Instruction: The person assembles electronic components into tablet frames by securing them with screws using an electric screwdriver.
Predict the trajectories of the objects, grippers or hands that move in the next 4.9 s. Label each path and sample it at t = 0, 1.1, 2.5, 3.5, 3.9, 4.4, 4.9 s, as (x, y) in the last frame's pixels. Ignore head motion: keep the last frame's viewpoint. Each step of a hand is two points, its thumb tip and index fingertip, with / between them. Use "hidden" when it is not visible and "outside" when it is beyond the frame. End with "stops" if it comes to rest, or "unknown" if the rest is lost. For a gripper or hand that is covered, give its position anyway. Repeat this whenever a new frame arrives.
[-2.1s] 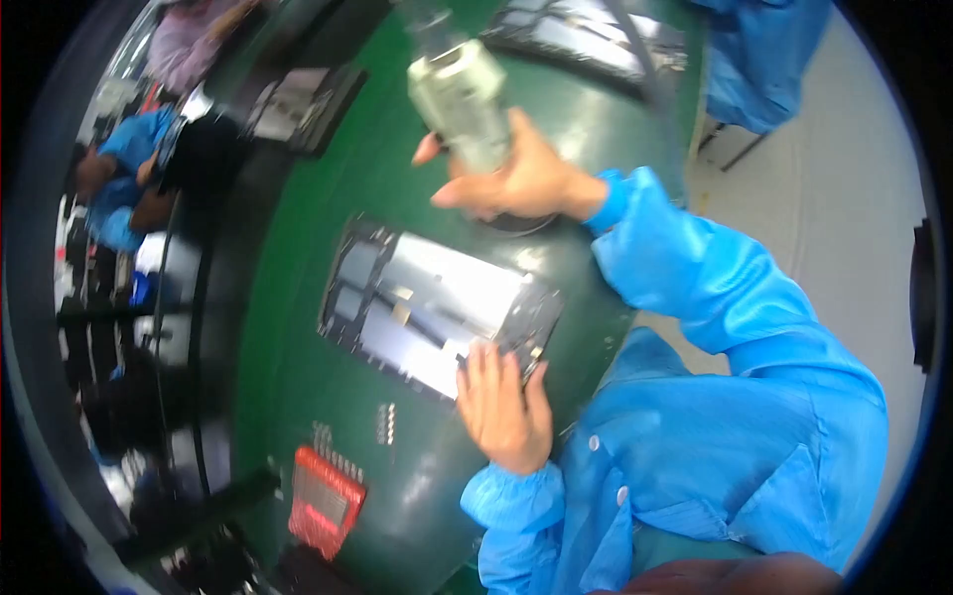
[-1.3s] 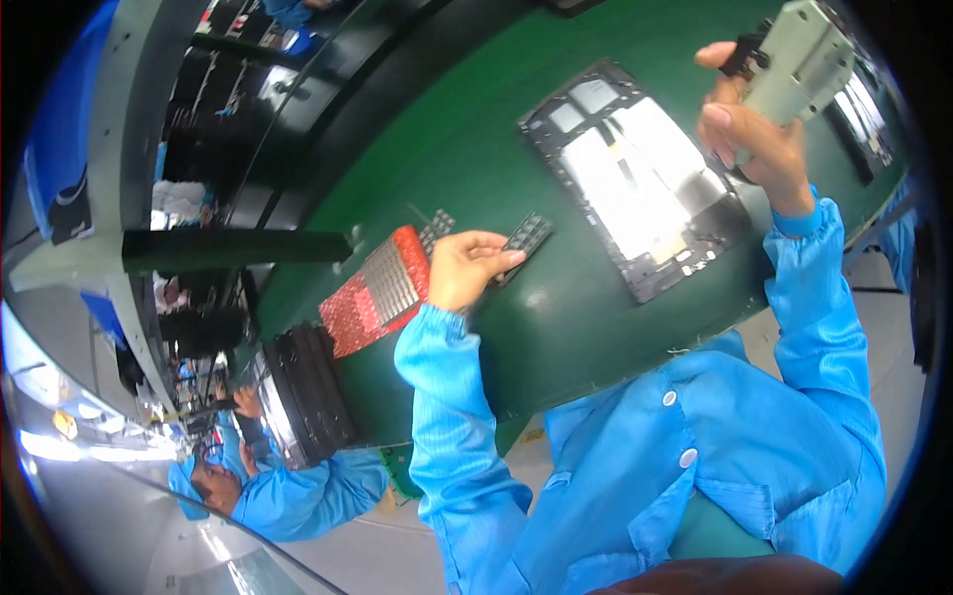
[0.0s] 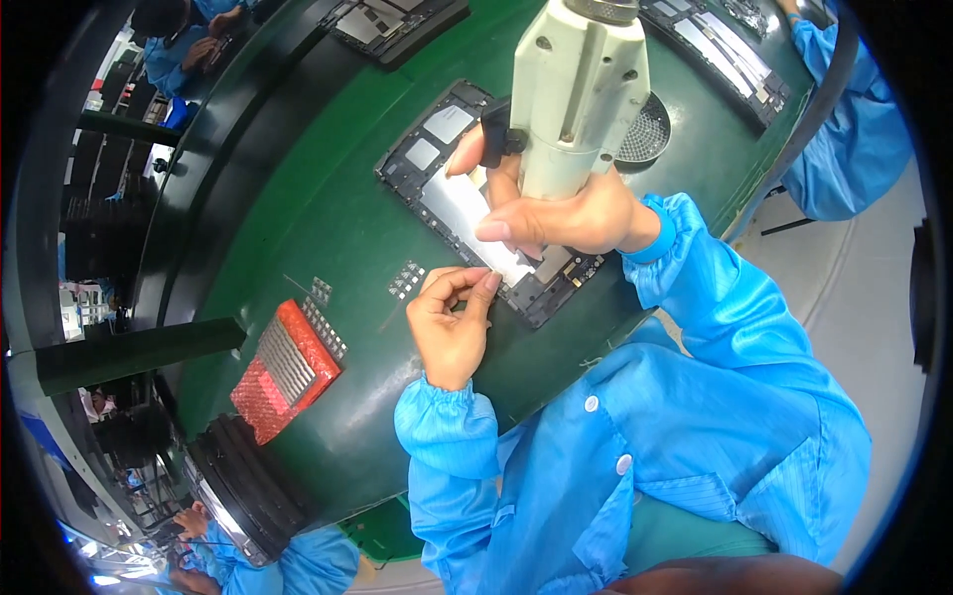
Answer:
electric screwdriver: (576, 97) (450, 173) (605, 20) (597, 19) (491, 89) (458, 159) (513, 166)
tablet frame: (479, 205) (479, 205) (479, 205) (479, 205) (479, 205) (479, 205) (455, 168)
left hand: (495, 278)/(485, 274) (521, 307)/(503, 282) (562, 292)/(569, 274) (553, 292)/(561, 281) (559, 285)/(568, 267) (560, 293)/(576, 266) (578, 298)/(584, 262)
right hand: (487, 232)/(460, 167) (421, 281)/(395, 239) (563, 68)/(558, 38) (562, 69)/(555, 39) (436, 215)/(406, 149) (426, 267)/(391, 220) (449, 270)/(435, 234)

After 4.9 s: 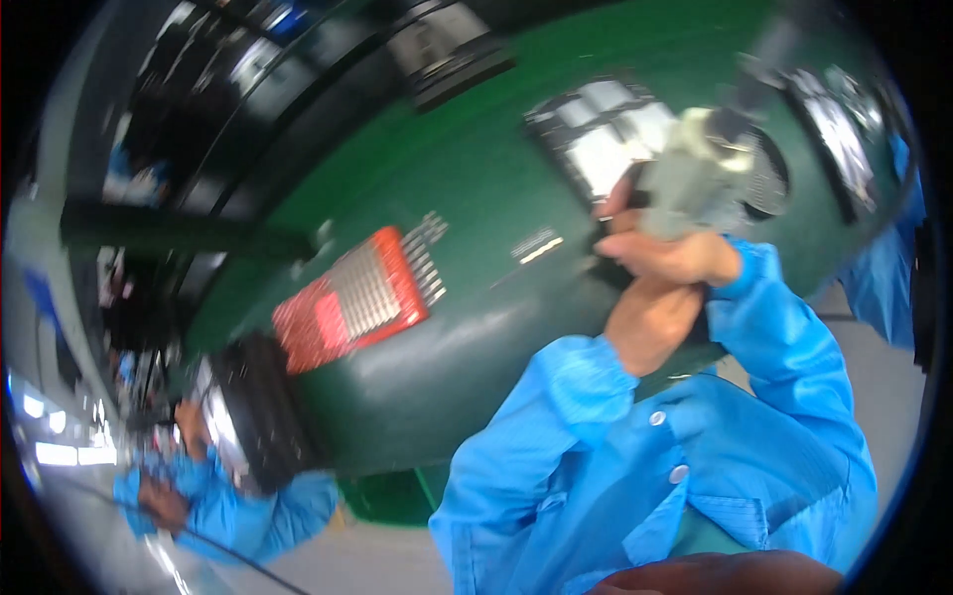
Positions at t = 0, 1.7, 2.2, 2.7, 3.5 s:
electric screwdriver: (692, 176) (743, 187) (685, 185) (677, 168) (720, 66)
tablet frame: (625, 156) (598, 106) (476, 35) (449, 75) (449, 75)
tablet frame: (447, 52) (447, 52) (447, 52) (367, 99) (456, 154)
left hand: (681, 315)/(698, 284) (624, 185)/(626, 168) (519, 76)/(512, 59) (369, 157)/(358, 118) (440, 286)/(415, 216)
right hand: (605, 247)/(599, 209) (808, 207)/(651, 211) (765, 195)/(604, 198) (713, 188)/(619, 195) (736, 97)/(693, 88)

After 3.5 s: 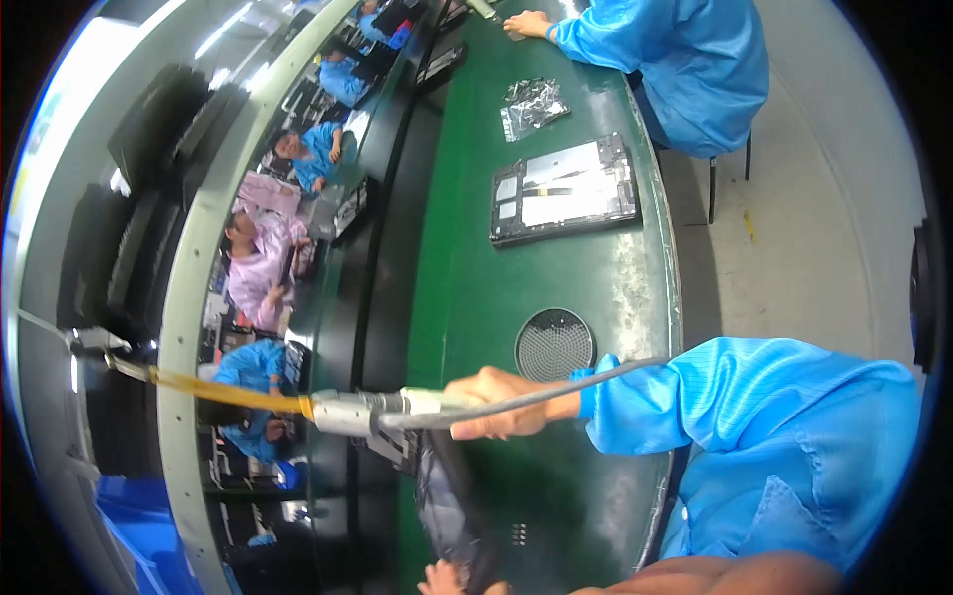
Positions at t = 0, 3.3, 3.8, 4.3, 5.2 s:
electric screwdriver: (439, 408) hidden hidden hidden (467, 305)
tablet frame: (447, 506) (509, 514) (509, 514) (509, 514) (541, 460)

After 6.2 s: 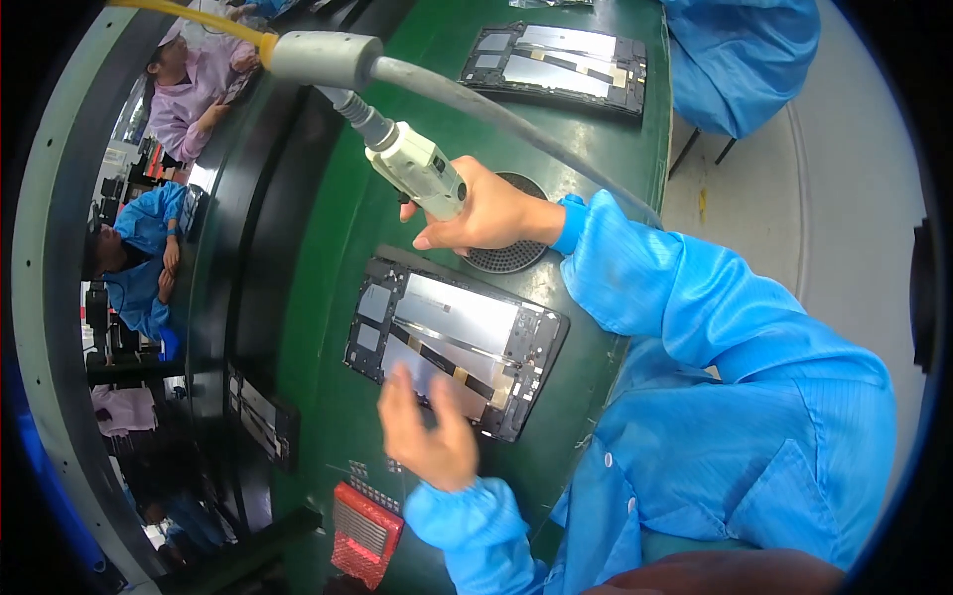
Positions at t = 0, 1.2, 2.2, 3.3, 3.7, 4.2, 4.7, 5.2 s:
electric screwdriver: (417, 171) (458, 153) (363, 381) (413, 275) (445, 133) (429, 146) (462, 136) (462, 130)
small strip of metal parts: (394, 465) (394, 465) (394, 465) (394, 465) (407, 464) (409, 454) hidden hidden
left hand: (442, 378)/(403, 363) (455, 422)/(453, 416) (491, 410)/(473, 402) (453, 441)/(435, 436) (415, 466)/(402, 462) (421, 455)/(411, 454) (418, 417)/(415, 411) (381, 371)/(390, 376)
right hand: (419, 245)/(405, 216) (426, 233)/(406, 194) (389, 448)/(356, 427) (414, 381)/(365, 328) (422, 223)/(421, 198) (424, 226)/(409, 198) (436, 218)/(418, 183) (432, 221)/(410, 179)

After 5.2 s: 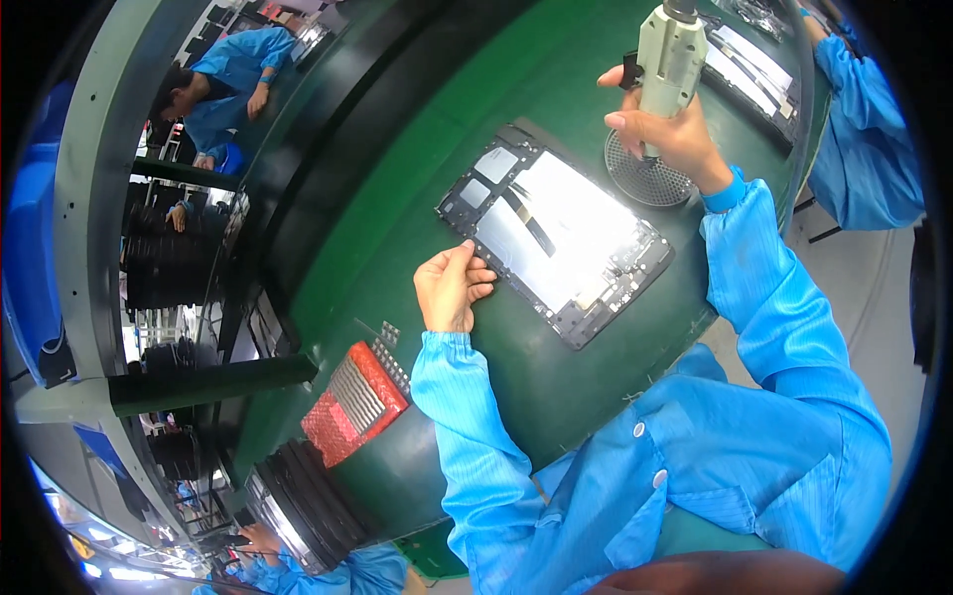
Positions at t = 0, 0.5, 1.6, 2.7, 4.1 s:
electric screwdriver: (670, 62) (598, 157) (549, 252) (542, 189) (541, 167)
left hand: (468, 242)/(473, 252) (476, 249)/(487, 263) (531, 310)/(544, 309) (278, 106)/(257, 105) unknown
right hand: (611, 118)/(603, 76) (528, 275)/(502, 212) (503, 340)/(481, 294) (523, 247)/(507, 211) (529, 206)/(531, 180)

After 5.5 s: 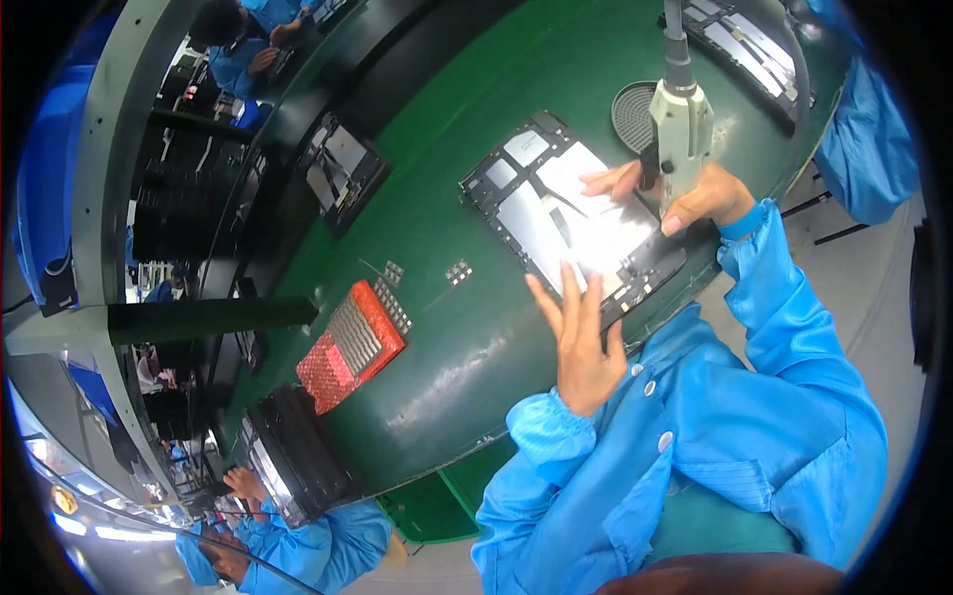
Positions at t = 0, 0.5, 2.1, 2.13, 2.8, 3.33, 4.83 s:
electric screwdriver: (682, 137) (635, 49) (636, 42) (635, 41) (668, 48) (669, 61) (512, 176)
tablet frame: (573, 223) (565, 205) stops
left hand: (618, 326)/(587, 270) (463, 288)/(440, 273) (622, 268)/(618, 263) (620, 270)/(616, 263) (534, 282)/(528, 278) (545, 271)/(536, 271) (577, 272)/(563, 250)
right hand: (670, 237)/(612, 185) (588, 125)/(552, 74) (604, 87)/(602, 64) (604, 87)/(602, 65) (619, 86)/(614, 59) (618, 96)/(619, 54) (496, 237)/(482, 199)

